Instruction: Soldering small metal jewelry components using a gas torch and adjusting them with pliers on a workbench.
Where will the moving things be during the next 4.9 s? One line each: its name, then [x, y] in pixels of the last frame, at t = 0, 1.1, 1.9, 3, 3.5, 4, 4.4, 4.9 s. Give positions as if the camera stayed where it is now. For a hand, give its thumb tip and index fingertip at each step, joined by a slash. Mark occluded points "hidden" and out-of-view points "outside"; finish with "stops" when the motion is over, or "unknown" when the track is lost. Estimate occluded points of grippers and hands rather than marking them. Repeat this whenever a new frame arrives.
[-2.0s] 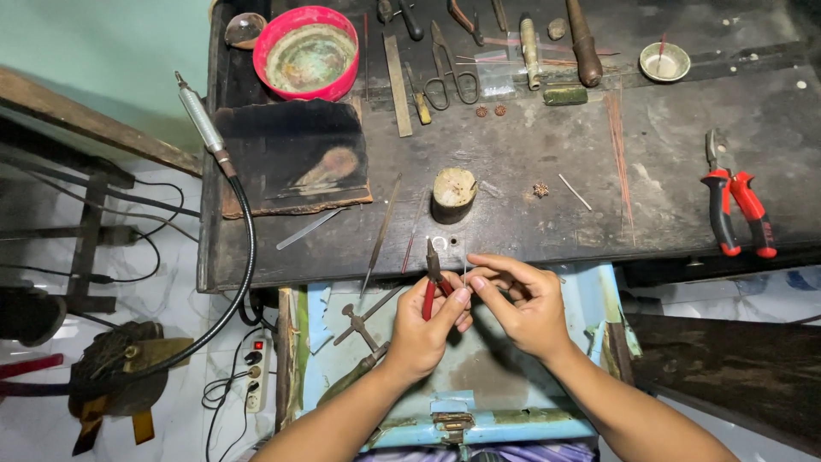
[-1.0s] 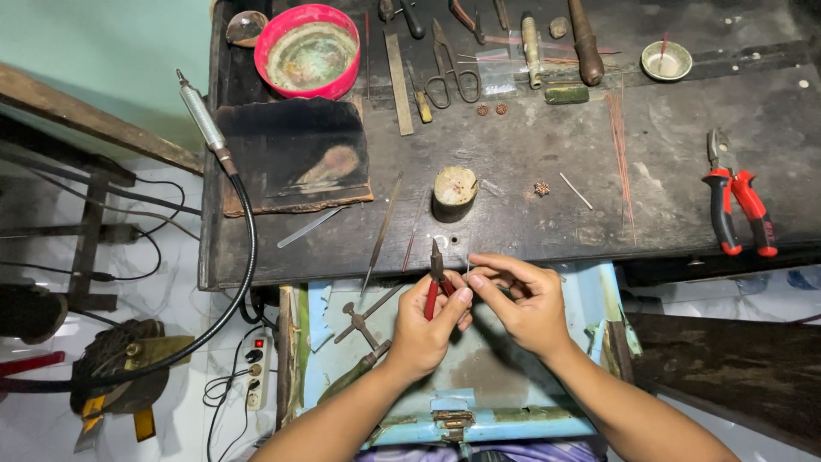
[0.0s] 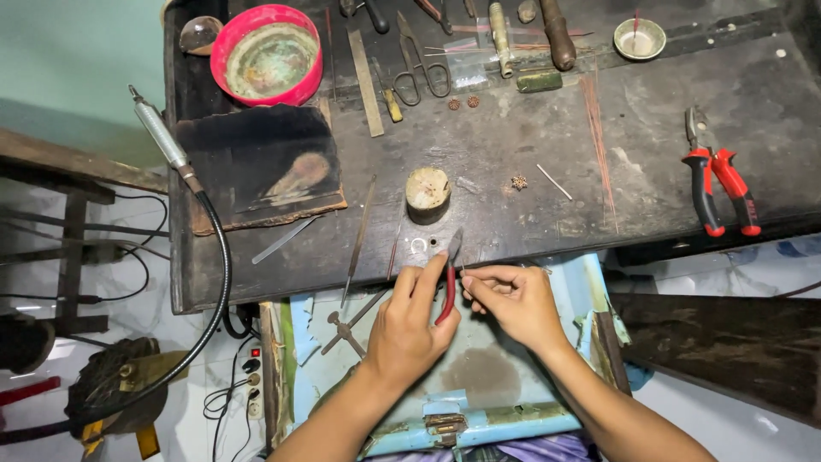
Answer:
small red-handled pliers: [450, 272] [455, 277] [450, 276] [449, 277] [449, 278] [459, 329] [477, 356] [461, 348]
thin silver wire: [463, 267] [461, 264] [461, 262] [459, 259] [463, 256] [485, 226] [456, 256] [416, 277]
left hand: [448, 308]/[443, 252] [455, 304]/[455, 256] [458, 301]/[447, 253] [455, 300]/[447, 255] [452, 300]/[443, 252] [450, 351]/[457, 305] [472, 398]/[471, 338] [399, 278]/[398, 261]
right hand: [468, 286]/[463, 278] [470, 283]/[465, 272] [470, 284]/[462, 272] [467, 282]/[462, 271] [470, 280]/[464, 270] [495, 267]/[485, 248] [468, 272]/[455, 261] [447, 284]/[430, 285]

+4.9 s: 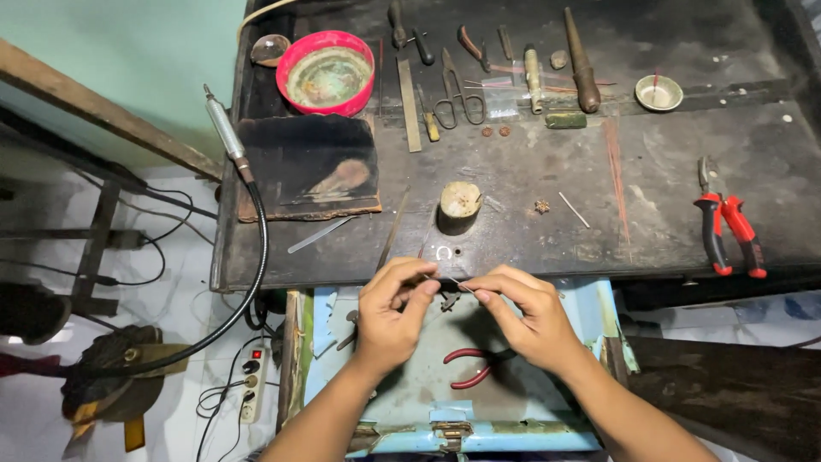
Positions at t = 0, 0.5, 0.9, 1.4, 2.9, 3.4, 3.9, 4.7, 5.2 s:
thin silver wire: [452, 281] [455, 277] [463, 274] [467, 272] [463, 280] stops
left hand: [436, 281]/[436, 266] [423, 284]/[420, 279] [428, 287]/[426, 282] stops
right hand: [479, 290]/[463, 290] [492, 289]/[495, 268] [499, 275]/[504, 266] [504, 274]/[514, 255] [505, 278]/[518, 269] stops

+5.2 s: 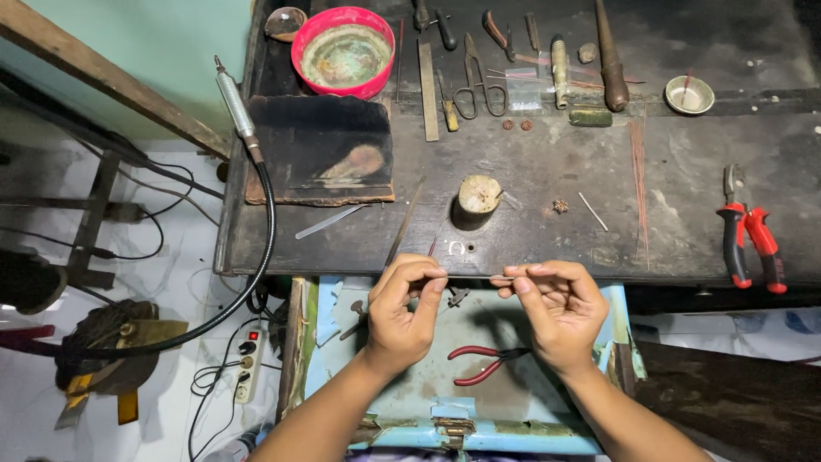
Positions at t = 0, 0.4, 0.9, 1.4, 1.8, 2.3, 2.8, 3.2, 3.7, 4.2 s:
thin silver wire: [472, 276] [472, 275] [475, 274] [329, 168] [333, 172] stops
silver rotary handpiece with black flexible shaft: [235, 104] [235, 104] [235, 104] [235, 104] [235, 104] [223, 105] [228, 105] [218, 104] [189, 115] [189, 115]
light blue workbench drawer: [458, 361] [458, 361] [458, 361] [458, 361] [458, 361] [458, 361] [458, 361] [458, 361] [460, 351] [466, 315]
left hand: [443, 274]/[447, 276] [437, 270]/[442, 273] [439, 279]/[443, 273] [307, 186]/[309, 188] [312, 188]/[314, 190] [260, 169]/[240, 169] [237, 173]/[232, 176] [253, 183]/[240, 174] outside [162, 213]/[170, 202]
right hand: [521, 280]/[535, 272] [517, 285]/[537, 270] [516, 285]/[537, 271] [497, 265]/[508, 256] [487, 276]/[496, 265] [487, 279]/[493, 265] [478, 283]/[480, 266] [441, 353]/[444, 347] [418, 423]/[418, 422] [437, 360]/[433, 357]

